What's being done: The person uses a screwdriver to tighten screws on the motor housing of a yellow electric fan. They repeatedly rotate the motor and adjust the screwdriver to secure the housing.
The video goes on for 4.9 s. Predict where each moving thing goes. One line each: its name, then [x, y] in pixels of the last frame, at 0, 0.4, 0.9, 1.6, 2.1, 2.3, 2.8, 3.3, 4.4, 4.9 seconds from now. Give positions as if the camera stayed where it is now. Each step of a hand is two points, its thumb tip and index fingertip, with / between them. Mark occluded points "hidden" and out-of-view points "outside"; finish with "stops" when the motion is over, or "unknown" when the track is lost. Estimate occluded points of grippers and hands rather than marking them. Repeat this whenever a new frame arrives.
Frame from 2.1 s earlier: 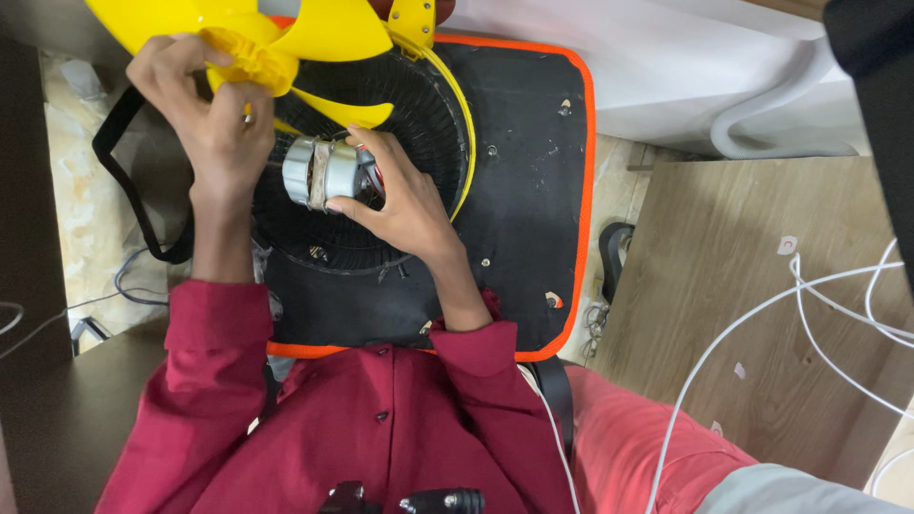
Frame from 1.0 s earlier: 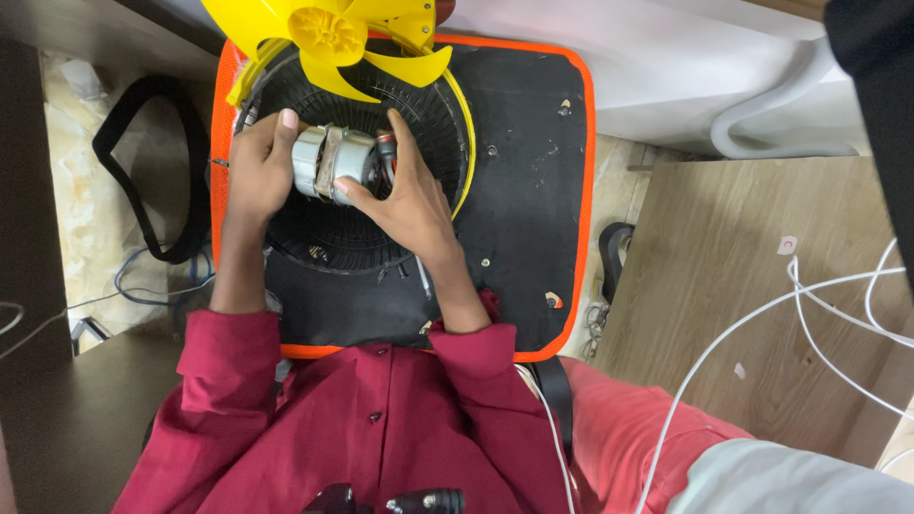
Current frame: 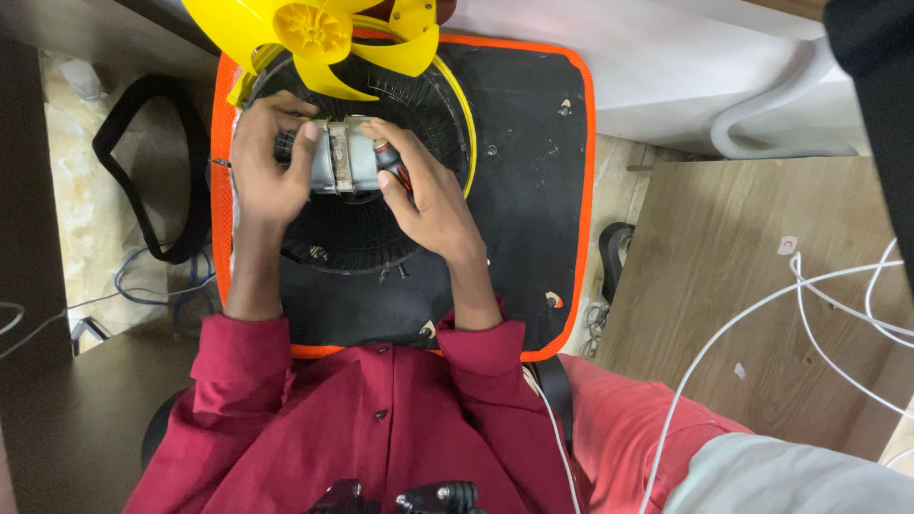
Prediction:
red and black screwdriver: [404, 180] [486, 175] [463, 158] [441, 147] [444, 148] [441, 141] [442, 136] [438, 132] [435, 127] [464, 166]
left hand: [312, 121]/[303, 122] [322, 147]/[322, 127] [319, 160]/[312, 152] [322, 165]/[316, 156] [322, 168]/[315, 159] [319, 161]/[312, 153] [319, 157]/[312, 149] stops
right hand: [382, 177]/[381, 119] [545, 168]/[574, 146] [530, 154]/[546, 138] [511, 141]/[527, 123] [510, 147]/[536, 126] [477, 143]/[543, 119] [466, 129]/[538, 109] [457, 132]/[531, 101] [452, 134]/[525, 101] [487, 132]/[544, 108]

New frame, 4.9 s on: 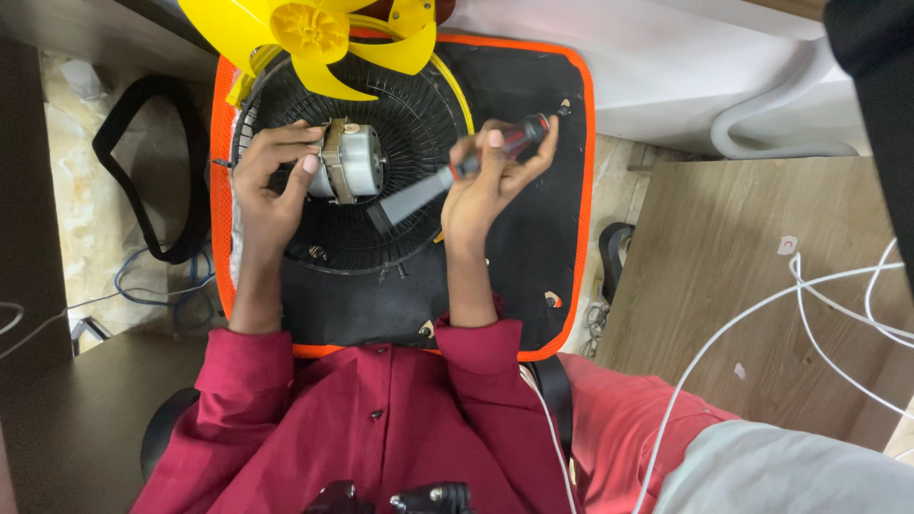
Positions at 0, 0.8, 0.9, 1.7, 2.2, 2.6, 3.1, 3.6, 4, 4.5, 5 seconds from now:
silver fan motor: [343, 161] [342, 160] [340, 163] [339, 170] [332, 144] [345, 160] [330, 151] [324, 165] [324, 167] [323, 169] [314, 167]
red and black screwdriver: [464, 167] [409, 185] [407, 188] [409, 186] [415, 176] [413, 177] [397, 173] [434, 155] [435, 136] [428, 131] [405, 118]
left hand: [316, 155]/[315, 149] [297, 141]/[300, 150] [299, 147]/[302, 149] [295, 145]/[292, 176] [309, 129]/[319, 142] [304, 136]/[283, 166] [312, 137]/[316, 106] [294, 131]/[296, 123] [293, 134]/[293, 131] [296, 135]/[295, 134] [280, 134]/[283, 133]
right hand: [487, 133]/[545, 109] [371, 150]/[381, 136] [368, 156]/[377, 143] [376, 150]/[383, 143] [391, 144]/[397, 120] [369, 156]/[396, 128] [367, 167]/[386, 127] [485, 129]/[504, 107] [495, 134]/[519, 120] [487, 130]/[510, 114] [443, 122]/[493, 95]

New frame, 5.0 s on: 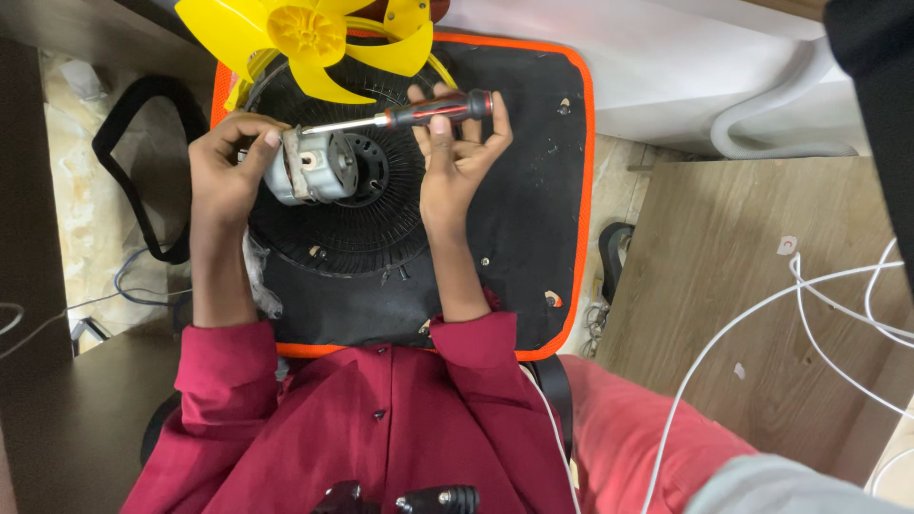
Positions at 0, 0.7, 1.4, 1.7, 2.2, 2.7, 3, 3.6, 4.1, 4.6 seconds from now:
silver fan motor: [311, 166] [311, 171] [313, 169] [319, 165] [320, 165] [336, 149] [340, 161] stops
red and black screwdriver: [401, 116] [402, 123] [407, 126] [432, 167] [422, 184] [427, 165] [418, 159] [453, 151] [445, 135] [438, 134]
left hand: [276, 133]/[280, 132] [277, 145]/[277, 139] [279, 141]/[281, 140] [290, 146]/[286, 135] [333, 205]/[284, 132] [347, 189]/[319, 146] [320, 158]/[302, 143] [320, 135]/[321, 126] [313, 133]/[319, 130] [312, 133]/[317, 130]
right hand: [439, 120]/[489, 93] [430, 120]/[491, 90] [432, 123]/[493, 98] [467, 131]/[503, 107] [423, 125]/[424, 108] [443, 141]/[488, 105] [423, 139]/[468, 104] [510, 148]/[540, 138] [480, 147]/[543, 134] [472, 140]/[534, 125]

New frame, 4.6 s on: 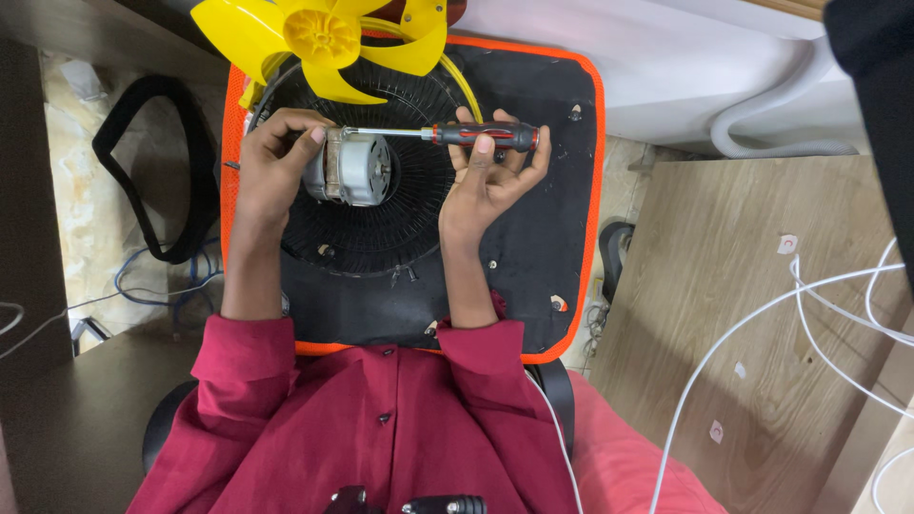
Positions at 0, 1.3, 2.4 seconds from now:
right hand: [482, 141]/[543, 126] [469, 139]/[543, 120] [483, 131]/[562, 112]

